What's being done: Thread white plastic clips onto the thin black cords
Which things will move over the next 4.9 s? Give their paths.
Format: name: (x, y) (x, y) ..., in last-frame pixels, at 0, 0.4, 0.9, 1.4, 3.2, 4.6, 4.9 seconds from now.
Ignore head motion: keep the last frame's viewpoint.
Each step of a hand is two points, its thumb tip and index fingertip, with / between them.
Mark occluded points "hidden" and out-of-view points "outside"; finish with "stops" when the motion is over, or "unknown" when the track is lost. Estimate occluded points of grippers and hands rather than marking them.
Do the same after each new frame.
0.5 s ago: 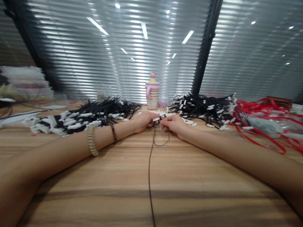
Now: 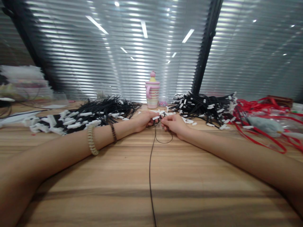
black cord with white clips: (157, 124) (157, 124) (158, 126) (155, 115) (157, 129) (160, 124) (160, 123)
left hand: (161, 114)/(161, 117) (162, 115)/(161, 119) (163, 116)/(161, 123) (157, 101)/(158, 102) (163, 121)/(162, 123) (164, 116)/(163, 118) (163, 115)/(163, 117)
right hand: (162, 122)/(161, 125) (161, 121)/(162, 125) (162, 122)/(161, 125) (159, 121)/(160, 123) (152, 124)/(154, 130) (159, 123)/(162, 128) (159, 123)/(162, 127)

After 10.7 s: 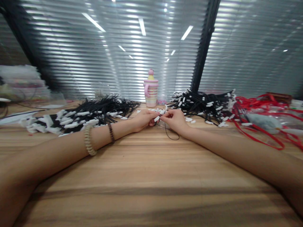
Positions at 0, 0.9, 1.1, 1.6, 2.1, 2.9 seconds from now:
black cord with white clips: (161, 121) (162, 122) (162, 123) (163, 123) (161, 123) (163, 76)
left hand: (163, 113)/(161, 119) (161, 114)/(159, 122) (162, 116)/(159, 125) (164, 115)/(160, 124) (163, 114)/(161, 122) (131, 75)/(133, 77)
right hand: (163, 117)/(162, 120) (162, 117)/(161, 121) (161, 118)/(161, 121) (161, 118)/(161, 121) (161, 118)/(159, 111) (209, 64)/(202, 68)

